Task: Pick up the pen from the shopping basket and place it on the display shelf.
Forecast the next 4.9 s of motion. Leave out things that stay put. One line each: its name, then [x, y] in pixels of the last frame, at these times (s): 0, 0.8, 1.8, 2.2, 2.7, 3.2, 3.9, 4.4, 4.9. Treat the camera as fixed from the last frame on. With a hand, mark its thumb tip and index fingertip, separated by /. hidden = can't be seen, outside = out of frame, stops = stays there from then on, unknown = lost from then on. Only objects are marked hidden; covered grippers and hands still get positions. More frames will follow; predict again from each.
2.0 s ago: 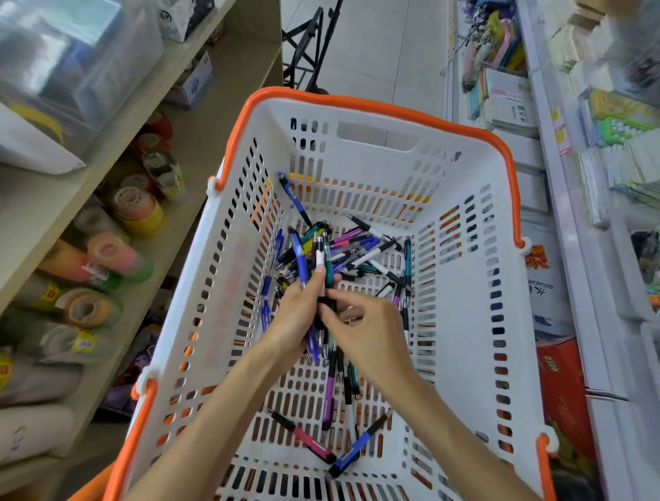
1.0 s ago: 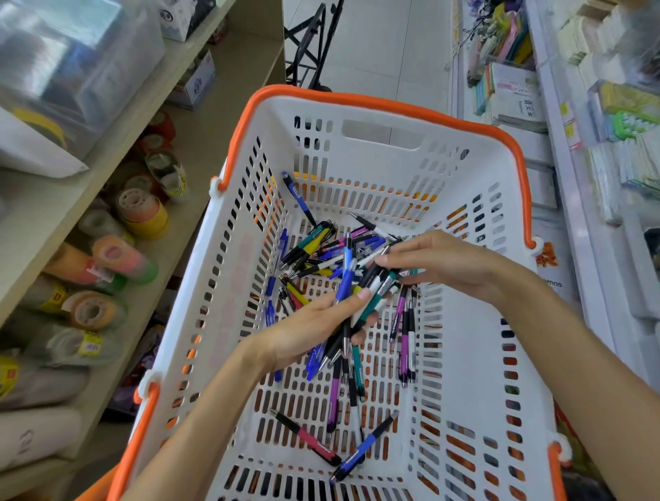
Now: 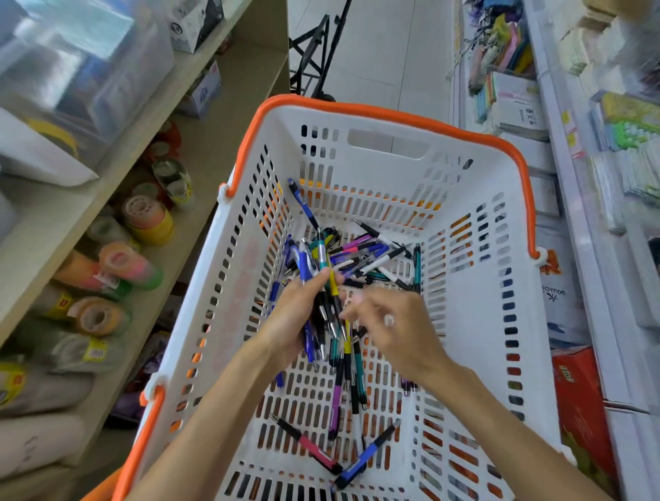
bunch of assorted pens: [318, 300] [345, 311] [310, 303] [283, 325] outside hidden hidden hidden hidden
translucent blue pen: [308, 331] [347, 344] [322, 281] [307, 315] outside hidden hidden hidden hidden
blue pen with black grip: [304, 271] hidden [291, 280] [257, 305] outside hidden hidden hidden hidden
left hand: [332, 268]/[351, 281] [360, 292]/[372, 306] [326, 267]/[341, 272] [319, 290]/[338, 304] outside unknown
right hand: [349, 295]/[338, 312] [351, 288]/[354, 282] [336, 316]/[328, 296] [353, 266]/[344, 298] outside unknown

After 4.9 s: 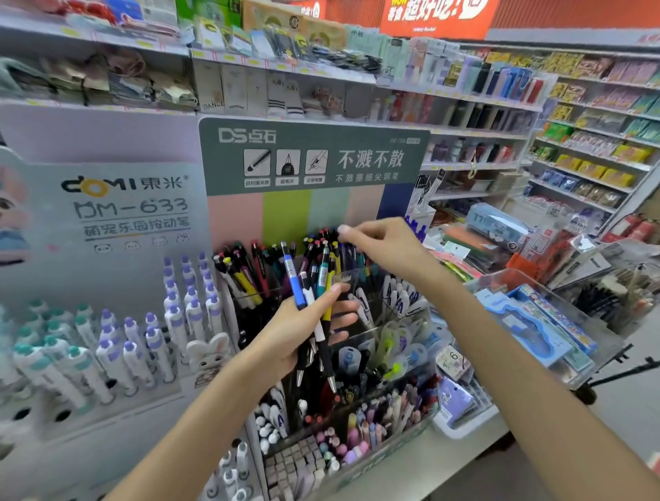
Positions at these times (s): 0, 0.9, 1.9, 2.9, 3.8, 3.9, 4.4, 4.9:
bunch of assorted pens: [311, 315] [307, 316] [310, 315] [291, 306] [307, 299] [283, 280] [225, 306] [257, 293]
yellow pen with black grip: [328, 302] [360, 241] hidden hidden hidden hidden hidden hidden
teal pen with black grip: [322, 284] [325, 280] [335, 281] [354, 253] hidden hidden hidden hidden
white pen with black grip: [320, 333] [316, 334] [313, 336] [299, 312] [323, 292] [329, 262] [304, 260] hidden
blue pen with black grip: hidden hidden hidden [291, 311] hidden hidden hidden [260, 292]
blue pen with black grip: [298, 294] [293, 294] [303, 290] [284, 269] [304, 278] [281, 269] [225, 286] [255, 273]
left hand: [340, 283]/[352, 285] [336, 281]/[348, 280] [339, 284]/[348, 283] [298, 276]/[308, 288] [323, 272]/[339, 267] [299, 262]/[314, 258] [237, 280]/[260, 281] [264, 276]/[271, 286]
right hand: [338, 228]/[338, 238] [366, 213]/[363, 197] [344, 261]/[342, 256] [353, 232]/[356, 215] [335, 249]/[332, 247] [359, 226]/[352, 220] [310, 228]/[310, 223] [290, 231]/[292, 232]

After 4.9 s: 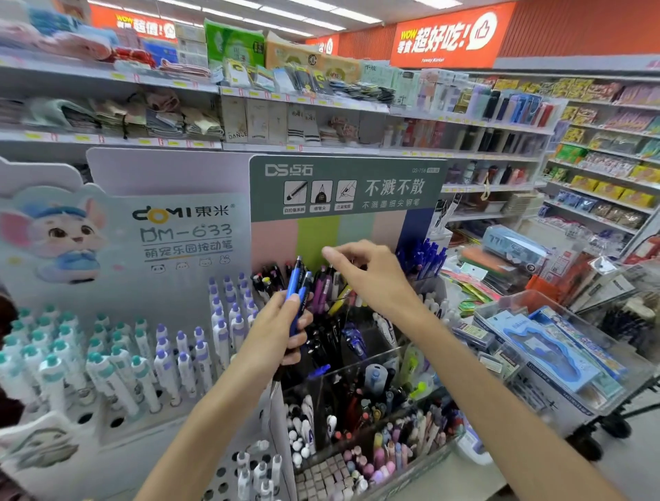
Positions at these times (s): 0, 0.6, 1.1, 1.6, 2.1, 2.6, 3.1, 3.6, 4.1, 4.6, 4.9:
blue pen with black grip: [300, 308] [342, 275] [335, 283] hidden hidden hidden hidden hidden hidden hidden hidden
blue pen with black grip: [292, 291] [278, 265] [301, 276] [360, 251] hidden hidden hidden hidden hidden hidden hidden
left hand: [300, 294]/[307, 303] [279, 269]/[306, 273] [316, 288]/[319, 268] [292, 330]/[301, 317] [276, 333]/[292, 320] [413, 349]/[417, 343] outside outside outside outside outside
right hand: [323, 253]/[324, 254] [351, 244]/[351, 234] [340, 228]/[335, 232] [368, 225]/[382, 207] [334, 278]/[334, 259] [460, 352]/[451, 335] outside outside outside outside outside

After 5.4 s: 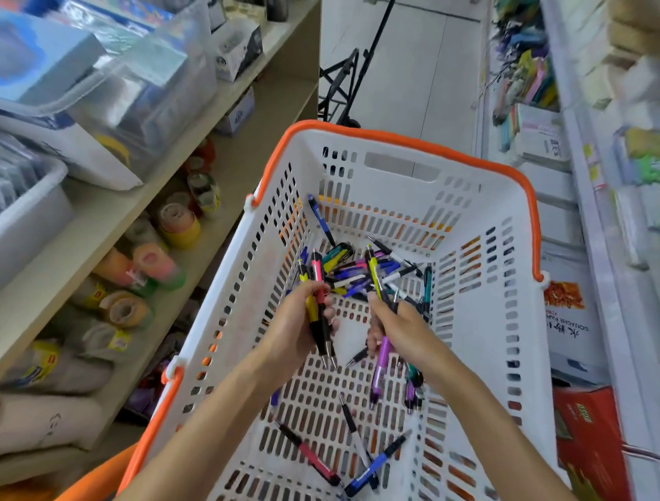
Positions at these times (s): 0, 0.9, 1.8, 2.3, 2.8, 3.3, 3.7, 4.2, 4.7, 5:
bunch of assorted pens: [318, 310] [319, 316] [319, 316] [319, 316] [325, 320] [317, 315] [317, 310] [323, 316] [312, 318] [324, 328]
purple pen with black grip: [384, 353] [403, 364] [404, 369] [400, 373] [402, 368] [403, 369] [403, 369] [394, 372] [396, 349] [382, 288]
yellow pen with black grip: [376, 284] [385, 286] [358, 304] [361, 302] [365, 301] [362, 305] [346, 306] [347, 321] [330, 322] [349, 332]
pink pen with black grip: [321, 294] [324, 299] [323, 298] [328, 303] [334, 304] [326, 301] hidden hidden hidden hidden
teal pen with black grip: [347, 347] [400, 326] hidden hidden hidden hidden [394, 358] [384, 367] [388, 334] [387, 277]
left hand: [330, 284]/[337, 291] [338, 296]/[348, 289] [333, 282]/[347, 280] [330, 286]/[341, 281] [331, 286]/[345, 287] [323, 283]/[339, 285] [332, 277]/[353, 274] [342, 291]/[357, 294] [321, 284]/[332, 280] [336, 298]/[347, 296]
right hand: [364, 291]/[368, 324] [378, 288]/[367, 298] [337, 325]/[346, 330] [334, 322]/[349, 332] [349, 300]/[341, 325] [343, 316]/[344, 326] [351, 314]/[340, 337] [339, 323]/[329, 370] [382, 297]/[363, 343] [398, 266]/[379, 270]

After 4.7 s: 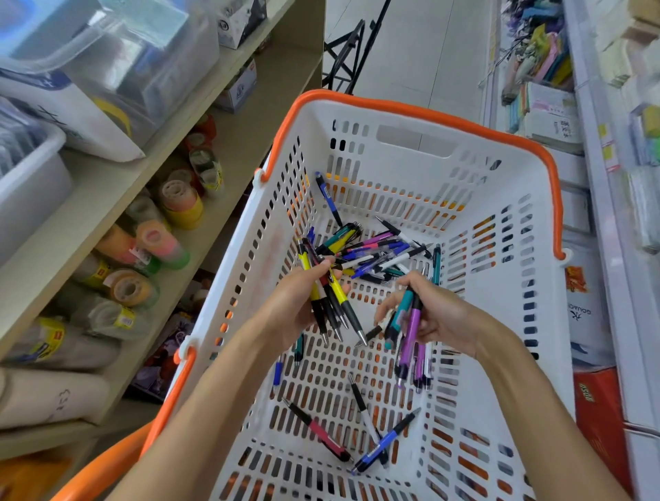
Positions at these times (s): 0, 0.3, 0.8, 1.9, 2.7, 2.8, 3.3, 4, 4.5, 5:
bunch of assorted pens: [325, 295] [337, 305] [343, 300] hidden hidden hidden hidden hidden hidden hidden
purple pen with black grip: [414, 325] [400, 263] hidden hidden hidden hidden hidden hidden hidden hidden
yellow pen with black grip: [342, 300] [362, 309] hidden hidden hidden hidden hidden hidden hidden hidden
teal pen with black grip: [400, 313] [400, 255] [366, 281] hidden hidden hidden hidden hidden hidden hidden
left hand: [332, 262]/[343, 258] [347, 276]/[358, 275] [350, 270]/[365, 273] unknown
right hand: [395, 276]/[375, 321] [413, 243]/[393, 247] [365, 284]/[360, 264] unknown

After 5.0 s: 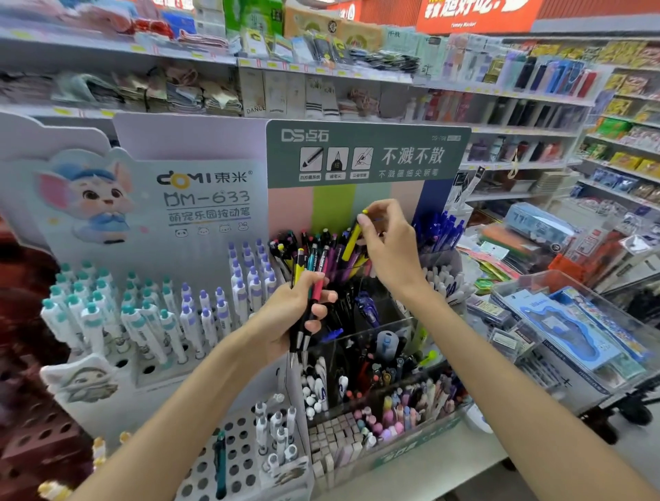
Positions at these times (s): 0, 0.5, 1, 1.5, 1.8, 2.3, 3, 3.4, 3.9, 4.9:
bunch of assorted pens: [304, 302] [304, 300] [303, 295] [321, 306] [314, 301] [264, 300] [245, 296] [255, 299] [257, 297] [273, 292]
pink pen with black grip: [316, 294] [320, 285] [317, 285] [350, 291] [378, 270] [354, 238] [310, 266] [307, 266] hidden hidden
teal pen with black grip: hidden hidden hidden hidden [325, 297] [275, 291] [257, 285] [265, 286] [322, 239] hidden
left hand: [326, 274]/[330, 283] [323, 270]/[338, 280] [324, 267]/[337, 276] [358, 273]/[374, 290] [342, 272]/[360, 287] [288, 257]/[307, 267] [269, 253]/[288, 261] [277, 254]/[297, 262] [280, 255]/[295, 261] [286, 247]/[294, 269]
right hand: [362, 213]/[366, 212] [356, 221]/[365, 224] [336, 243]/[345, 240] [364, 259]/[360, 282] [401, 254]/[396, 267] [391, 208]/[380, 223] [307, 263]/[307, 253] [299, 242]/[293, 233] [361, 198]/[346, 208] [291, 227]/[283, 240]

